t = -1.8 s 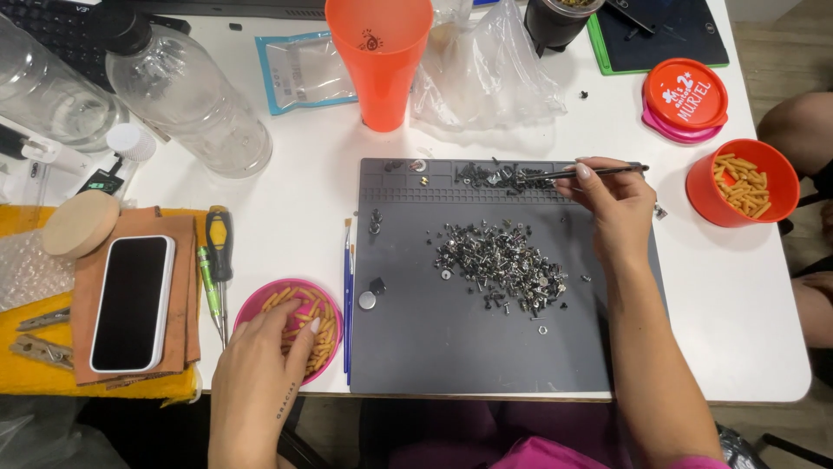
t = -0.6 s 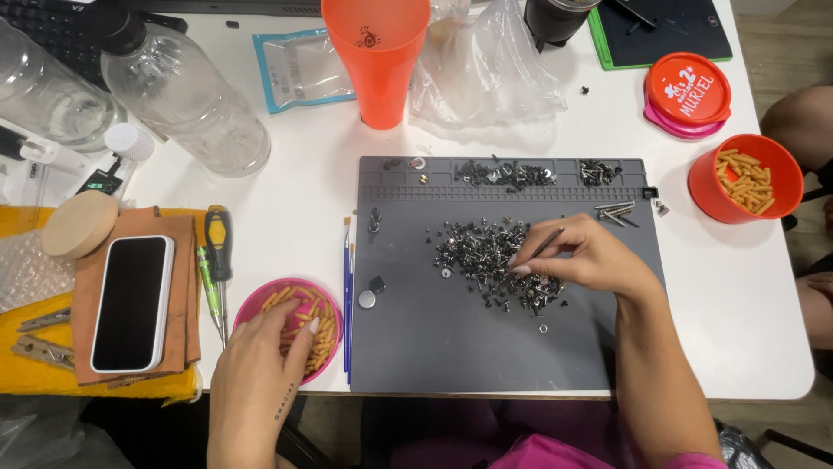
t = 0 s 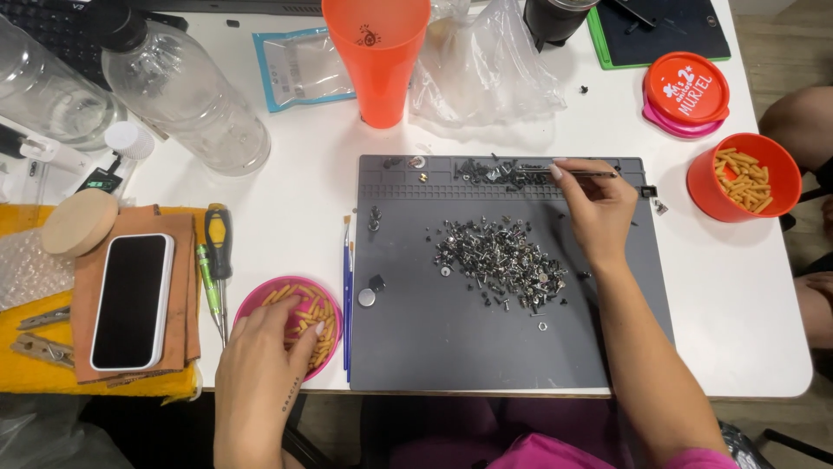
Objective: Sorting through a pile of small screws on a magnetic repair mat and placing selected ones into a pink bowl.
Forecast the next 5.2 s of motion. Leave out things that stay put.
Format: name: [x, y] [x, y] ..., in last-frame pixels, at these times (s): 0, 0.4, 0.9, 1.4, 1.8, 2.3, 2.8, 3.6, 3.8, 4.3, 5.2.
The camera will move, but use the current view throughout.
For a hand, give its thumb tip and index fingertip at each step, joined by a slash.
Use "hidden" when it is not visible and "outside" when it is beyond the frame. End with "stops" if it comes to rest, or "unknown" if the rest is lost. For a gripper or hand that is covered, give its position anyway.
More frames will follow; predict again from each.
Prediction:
black tweezers: [568, 173] [548, 225] [548, 283] [591, 257] [586, 174] [620, 220] [629, 286] [617, 300] [617, 300] [627, 295] [503, 148]
left hand: [316, 326]/[296, 298] [318, 336]/[299, 298] [319, 339]/[305, 316] [317, 340]/[303, 314] [317, 337]/[303, 316] [312, 339]/[300, 317] [314, 339]/[304, 326] [315, 338]/[300, 323] stops
right hand: [556, 169]/[558, 166] [533, 234]/[530, 227] [529, 284]/[527, 279] [570, 254]/[572, 248] [575, 170]/[575, 166] [606, 213]/[607, 206] [630, 277]/[628, 275] [615, 288]/[612, 285] [615, 287]/[610, 286] [626, 283]/[624, 280] [494, 138]/[492, 136]

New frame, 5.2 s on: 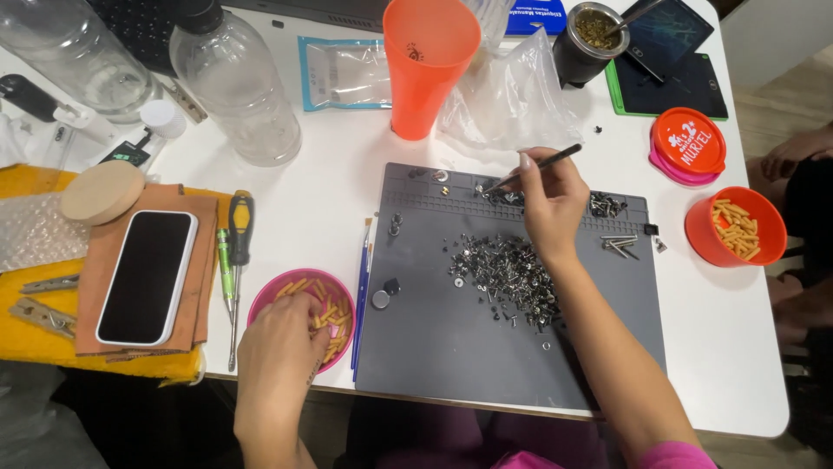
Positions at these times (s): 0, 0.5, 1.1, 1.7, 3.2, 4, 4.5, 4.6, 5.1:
black tweezers: [531, 169] [455, 153] [512, 174] [546, 244] [561, 259] [601, 203] [591, 239] [591, 245] [601, 254]
left hand: [329, 332]/[313, 312] [327, 328]/[318, 311] [329, 324]/[320, 314] [323, 332]/[318, 328] [322, 331]/[316, 320] [325, 332]/[318, 320] [324, 335]/[313, 321] [323, 334]/[313, 323] [323, 336]/[314, 327]
right hand: [524, 159]/[521, 157] [448, 147]/[444, 145] [498, 170]/[496, 162] [534, 248]/[533, 242] [548, 263]/[545, 265] [593, 197]/[595, 194] [581, 233]/[587, 228] [579, 238]/[589, 239] [590, 248]/[592, 245]

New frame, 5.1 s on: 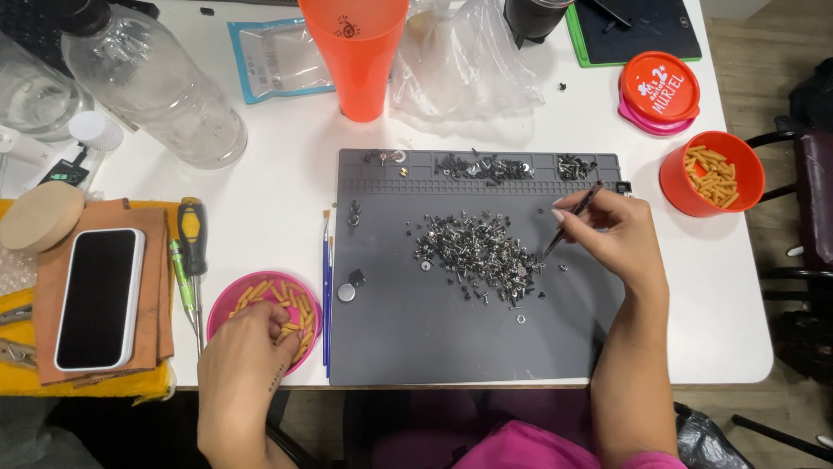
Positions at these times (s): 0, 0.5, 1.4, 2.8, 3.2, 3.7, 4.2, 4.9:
black tweezers: [570, 220] [549, 238] [561, 276] [548, 257] [541, 265] [583, 170] [597, 166] [565, 252]
right hand: [558, 215]/[560, 211] [535, 249]/[534, 237] [556, 287]/[552, 289] [539, 283]/[533, 276] [529, 284]/[530, 284] [560, 169]/[566, 166] [573, 164]/[580, 159] [559, 267]/[564, 270]

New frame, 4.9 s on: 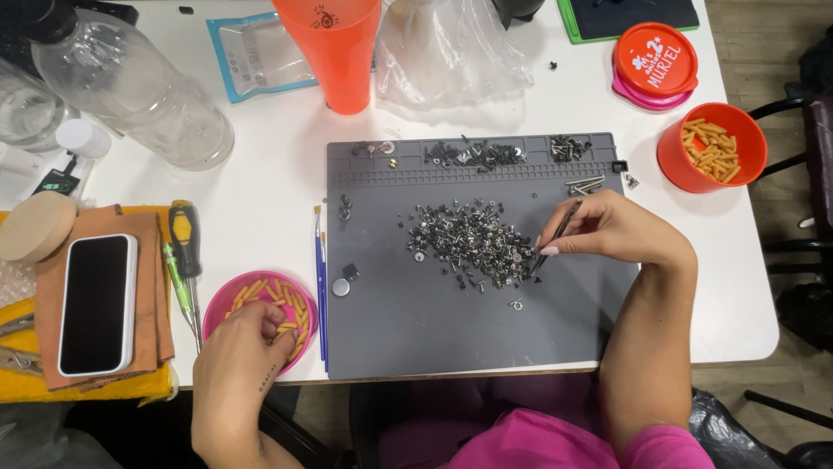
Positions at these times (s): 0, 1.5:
black tweezers: [556, 237] [572, 198]
right hand: [550, 253]/[555, 256] [561, 206]/[561, 196]

